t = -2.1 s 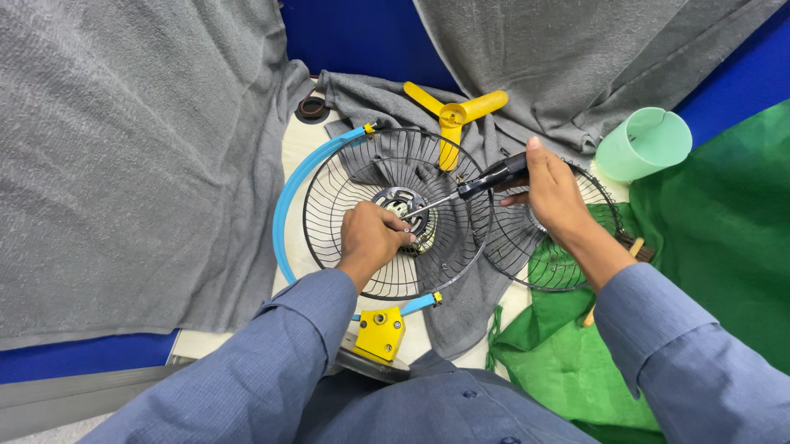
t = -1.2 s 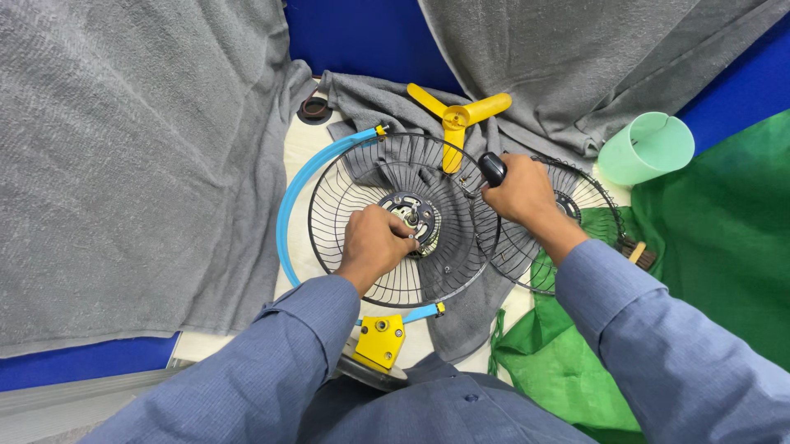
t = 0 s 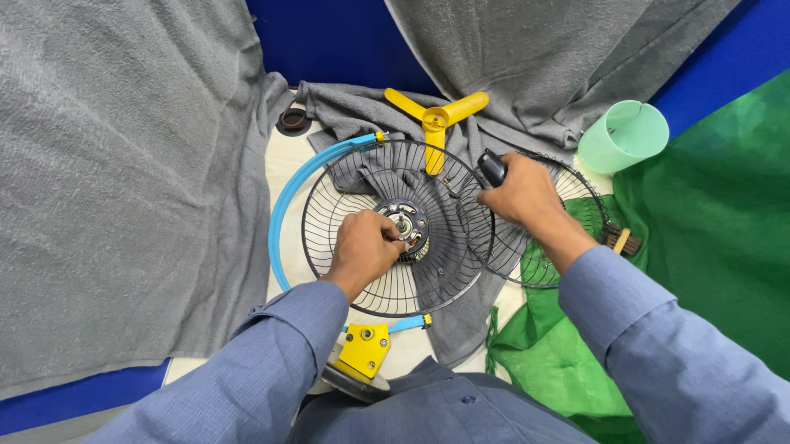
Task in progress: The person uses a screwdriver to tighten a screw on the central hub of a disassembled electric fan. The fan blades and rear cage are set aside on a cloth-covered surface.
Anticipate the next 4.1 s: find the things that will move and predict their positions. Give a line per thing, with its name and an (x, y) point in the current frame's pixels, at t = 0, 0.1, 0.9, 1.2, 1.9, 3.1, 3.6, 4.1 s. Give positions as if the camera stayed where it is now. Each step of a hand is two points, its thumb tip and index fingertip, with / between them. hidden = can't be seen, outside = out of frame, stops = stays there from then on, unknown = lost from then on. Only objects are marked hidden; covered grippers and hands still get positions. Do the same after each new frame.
black-handled screwdriver: (496, 173) (519, 181) (449, 173) (446, 172) (438, 176) (426, 181) (421, 188) (424, 182)
right hand: (482, 197)/(501, 172) (483, 166)/(506, 147) (435, 167)/(459, 122) (437, 160)/(461, 120) (425, 177)/(449, 122) (429, 188)/(421, 142) (421, 201)/(415, 159) (428, 191)/(425, 141)

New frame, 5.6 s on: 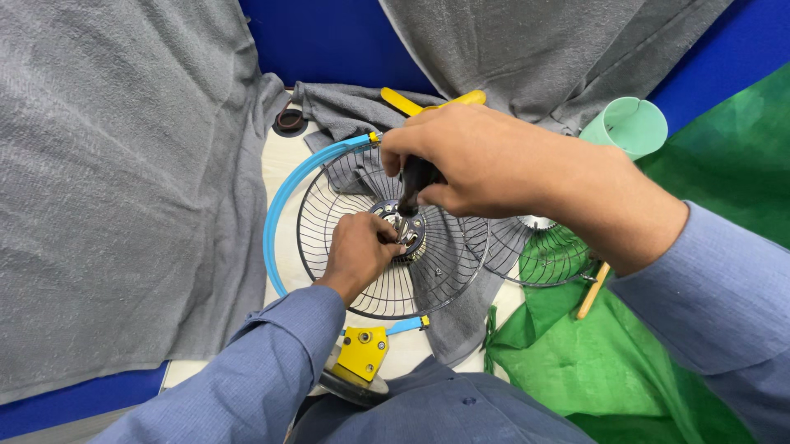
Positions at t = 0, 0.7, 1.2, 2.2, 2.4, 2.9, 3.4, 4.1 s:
black-handled screwdriver: (411, 195) (409, 195) (404, 192) (405, 195) (401, 198) (404, 196) (389, 190) (398, 187)
left hand: (401, 250)/(394, 237) (400, 251)/(393, 237) (403, 251)/(395, 241) (400, 257)/(383, 232) (403, 258)/(376, 214) (404, 258)/(382, 233) (401, 255)/(391, 243) (409, 238)/(398, 230)
right hand: (417, 205)/(399, 169) (422, 198)/(395, 167) (408, 200)/(382, 162) (407, 205)/(412, 167) (385, 202)/(412, 164) (403, 189)/(408, 153) (383, 206)/(382, 172) (385, 200)/(383, 154)

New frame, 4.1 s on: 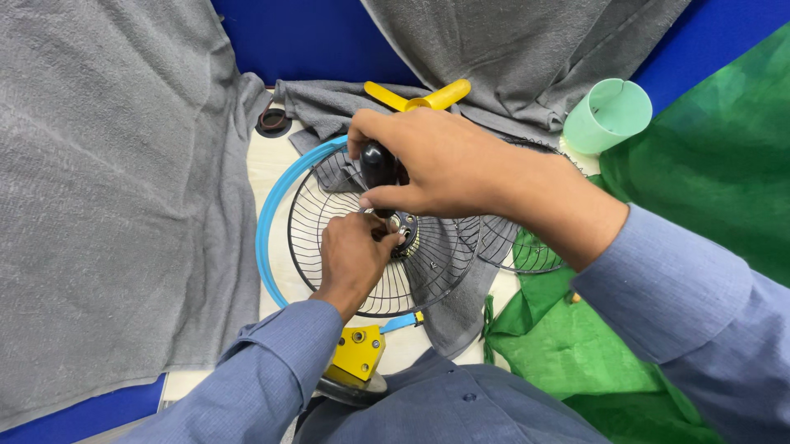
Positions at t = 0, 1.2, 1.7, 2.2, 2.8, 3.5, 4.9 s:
right hand: (369, 202)/(365, 154) (366, 203)/(332, 156) (360, 194)/(353, 142) (366, 198)/(363, 151) (376, 200)/(347, 162) (369, 183)/(394, 141) (384, 182)/(401, 146)

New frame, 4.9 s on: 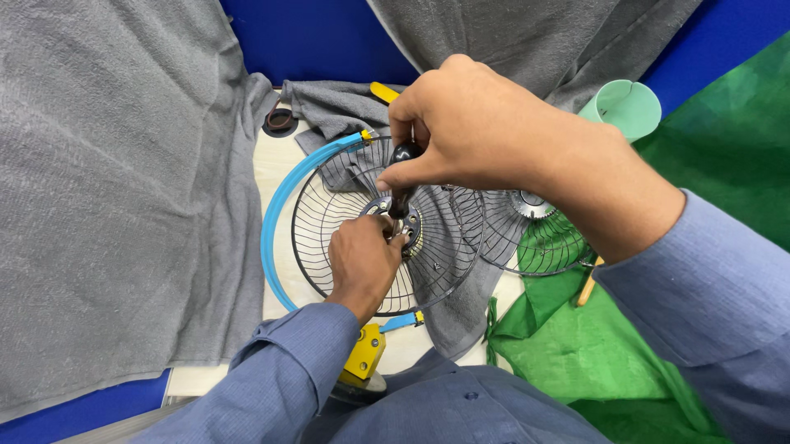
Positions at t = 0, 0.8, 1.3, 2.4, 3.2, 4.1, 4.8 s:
black-handled screwdriver: (401, 191) (396, 194) (396, 189) (406, 175) (411, 173) (409, 174) (412, 183)
fan body with wire cage and blue arm: (390, 227) (392, 230) (393, 232) (405, 220) stops
left hand: (402, 239)/(393, 230) (401, 236)/(390, 231) (409, 222)/(396, 203) (421, 200)/(396, 169) (429, 186)/(400, 159) (425, 188)/(401, 154) (433, 195)/(405, 158)
right hand: (397, 184)/(414, 147) (396, 183)/(380, 148) (404, 184)/(381, 144) (401, 179)/(410, 137) (398, 173)/(412, 132) (409, 178)/(405, 141) (397, 179)/(414, 145)

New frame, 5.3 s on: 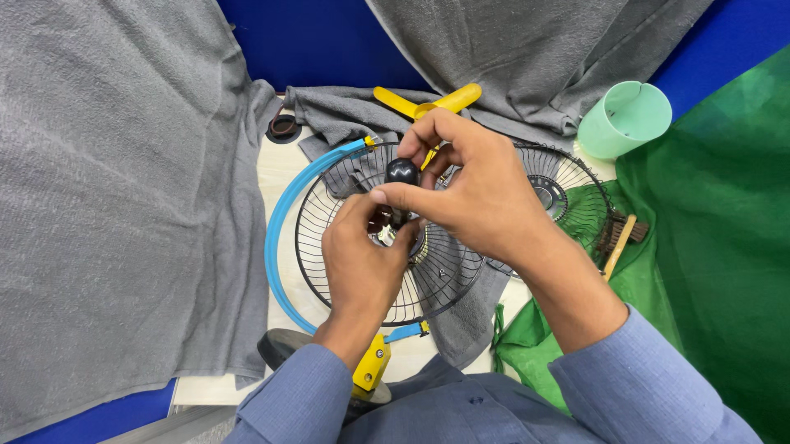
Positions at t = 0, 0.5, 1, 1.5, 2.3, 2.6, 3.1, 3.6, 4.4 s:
left hand: (417, 225)/(390, 208) (416, 231)/(397, 216) (404, 242)/(398, 233) (398, 242)/(399, 238) (402, 242)/(395, 233) (396, 242)/(400, 236) (396, 241)/(403, 230) stops
right hand: (382, 198)/(403, 152) (386, 196)/(398, 153) (383, 193)/(395, 148) (380, 197)/(390, 149) (374, 203)/(400, 161) (391, 197)/(383, 161) (392, 193)/(383, 152) (389, 197)/(393, 155) (399, 202)/(385, 160)

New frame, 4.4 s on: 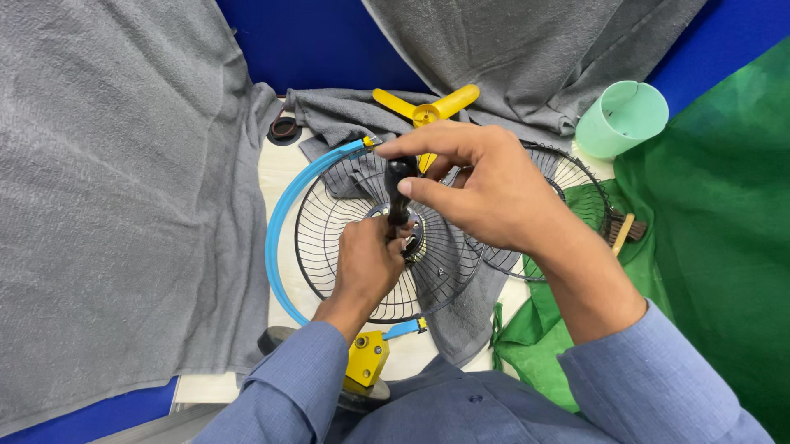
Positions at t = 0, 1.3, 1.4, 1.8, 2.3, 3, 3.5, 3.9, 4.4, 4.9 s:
black-handled screwdriver: (399, 200) (411, 193) (409, 197) (412, 192) (403, 186) (412, 189) (402, 194) (407, 203) (403, 198) (405, 195)
left hand: (399, 238)/(408, 225) (403, 241)/(410, 233) (404, 239)/(411, 234) (399, 239)/(401, 235) (402, 240)/(399, 240) (398, 244)/(397, 237) (395, 246)/(398, 243) (403, 246)/(398, 241) stops
right hand: (403, 196)/(390, 155) (408, 197)/(411, 161) (413, 190)/(399, 156) (400, 211)/(397, 173) (400, 198)/(390, 151) (405, 198)/(422, 166) (400, 200)/(401, 162) (387, 183)/(451, 183) (395, 191)/(422, 164) (432, 199)/(396, 176)

